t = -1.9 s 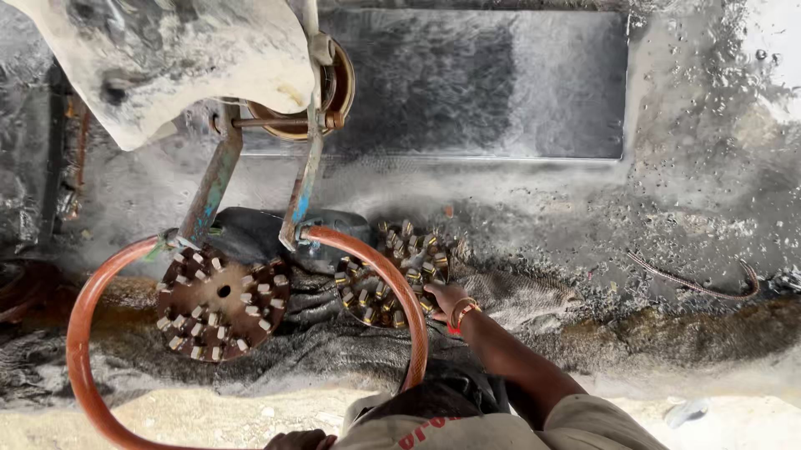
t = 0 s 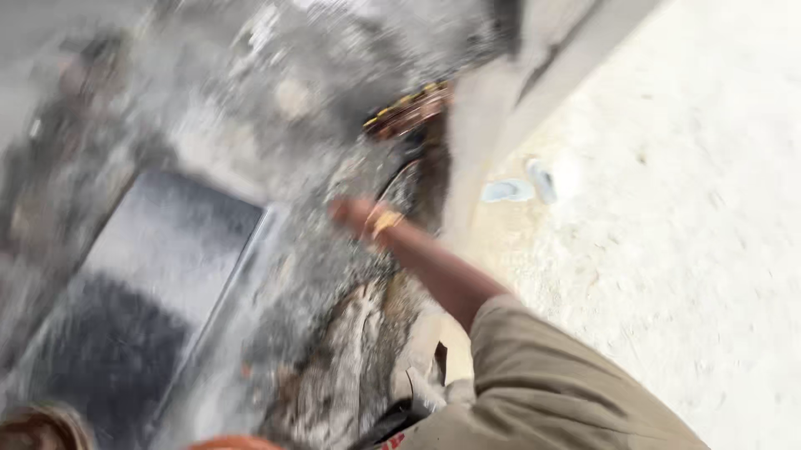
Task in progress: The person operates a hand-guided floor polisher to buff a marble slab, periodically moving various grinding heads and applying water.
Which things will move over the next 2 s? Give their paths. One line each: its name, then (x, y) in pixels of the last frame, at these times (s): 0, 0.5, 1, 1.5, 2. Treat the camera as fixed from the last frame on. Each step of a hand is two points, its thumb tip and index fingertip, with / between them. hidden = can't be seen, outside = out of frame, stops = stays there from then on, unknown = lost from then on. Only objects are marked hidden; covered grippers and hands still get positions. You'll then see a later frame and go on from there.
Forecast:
floor polisher with orange loop handle: (44, 431) (254, 360) (53, 434) outside outside
left hand: (208, 420)/(213, 423) (202, 318)/(207, 314) (297, 437)/(302, 429) outside outside
right hand: (343, 222)/(345, 221) (400, 284)/(394, 267) (353, 292)/(342, 271) (246, 405)/(220, 382) (236, 427)/(222, 415)

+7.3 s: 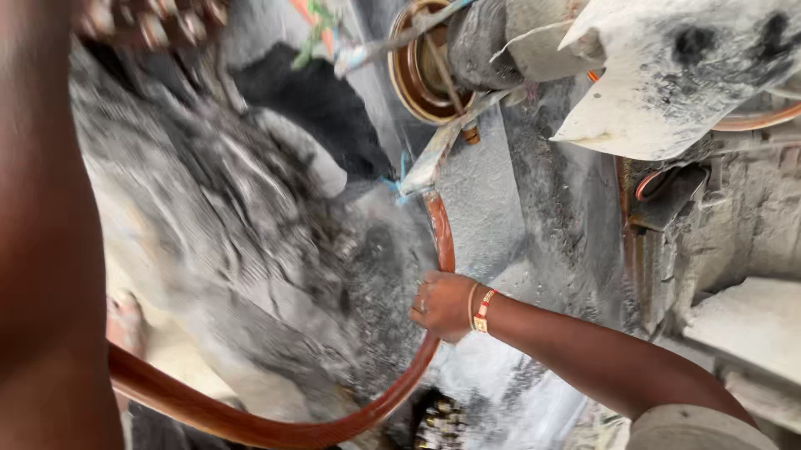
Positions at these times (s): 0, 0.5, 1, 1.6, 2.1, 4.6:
floor polisher with orange loop handle: (444, 69) (467, 114) (458, 127) (460, 170) (479, 232) outside
right hand: (438, 328)/(426, 312) (469, 355)/(464, 343) (475, 373)/(457, 352) (481, 385)/(475, 379) (495, 404)/(486, 394) (334, 260)/(322, 229)

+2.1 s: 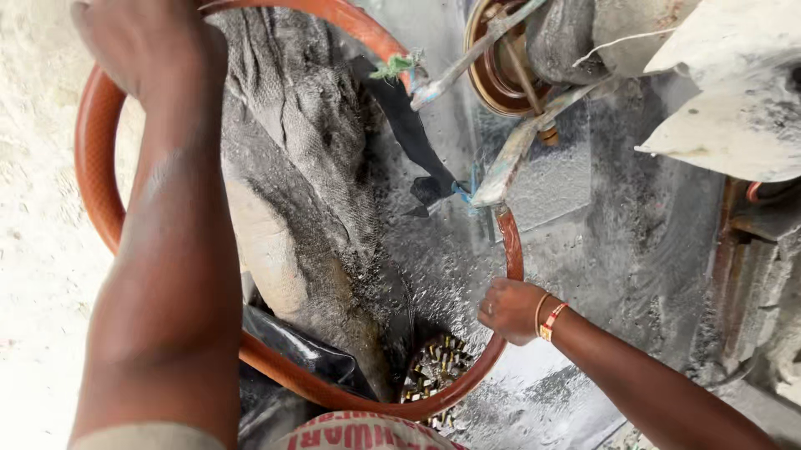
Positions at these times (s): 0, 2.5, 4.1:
floor polisher with orange loop handle: (519, 63) outside outside
right hand: (500, 321)/(492, 309) outside outside

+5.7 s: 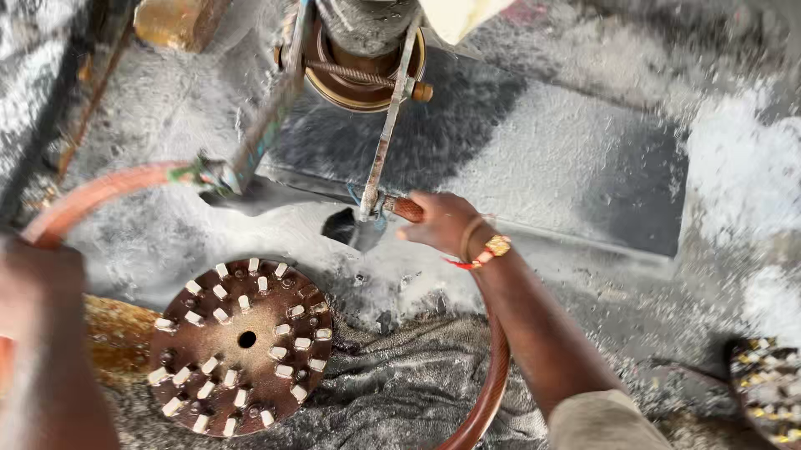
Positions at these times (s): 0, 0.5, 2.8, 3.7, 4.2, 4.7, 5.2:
floor polisher with orange loop handle: (363, 63) (447, 68) (339, 38) (512, 139) (581, 149) (627, 147) (632, 140)
left hand: (58, 247)/(39, 256) (210, 297)/(195, 303) unknown
right hand: (396, 232)/(412, 189) (548, 236)/(557, 223) (421, 240)/(434, 232) (641, 285)/(654, 273) (727, 256)/(732, 245) (771, 237)/(783, 224) (779, 221)/(789, 208)

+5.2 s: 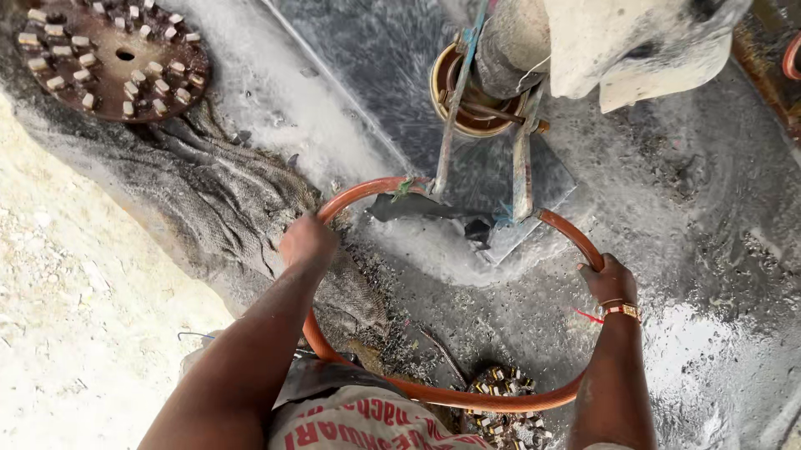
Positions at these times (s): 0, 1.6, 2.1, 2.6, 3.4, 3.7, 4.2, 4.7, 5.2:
floor polisher with orange loop handle: (482, 94) (431, 19) outside outside (343, 22) (336, 37) (353, 68) (424, 146) (478, 178)
left hand: (322, 229)/(318, 223) (221, 70)/(209, 68) unknown
right hand: (579, 267)/(595, 266) (500, 188)/(517, 185) (411, 172)/(427, 171) (379, 187)/(394, 187) (372, 231)/(388, 231) (366, 244)/(382, 241) (401, 279)/(420, 272) (483, 340)/(501, 333) (550, 363)/(563, 359)

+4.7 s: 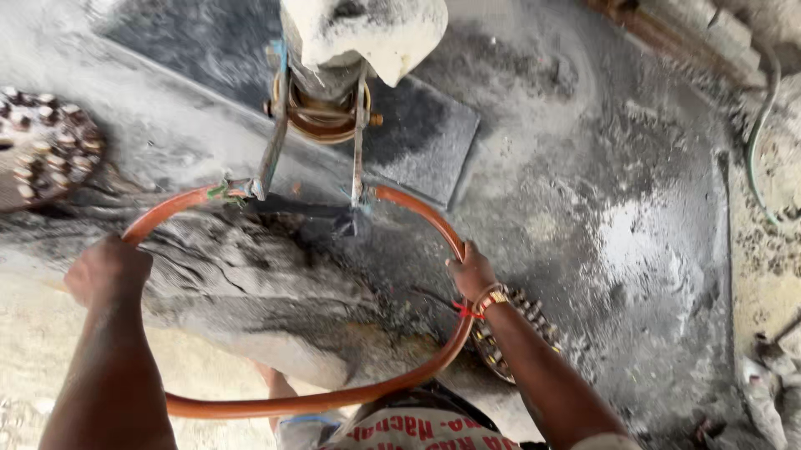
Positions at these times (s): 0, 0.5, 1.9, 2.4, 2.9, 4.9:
floor polisher with orange loop handle: (322, 103) (381, 115) (495, 118) (496, 124) (486, 139) (455, 172)
left hand: (130, 251)/(121, 249) (235, 295)/(223, 289) (453, 291)/(435, 286) (483, 305)/(461, 294) (470, 325)/(440, 315) unknown
right hand: (448, 255)/(461, 245) (512, 255)/(522, 248) (637, 211)/(647, 208) (660, 221)/(672, 219) (654, 257)/(665, 256) (667, 359)/(685, 354)

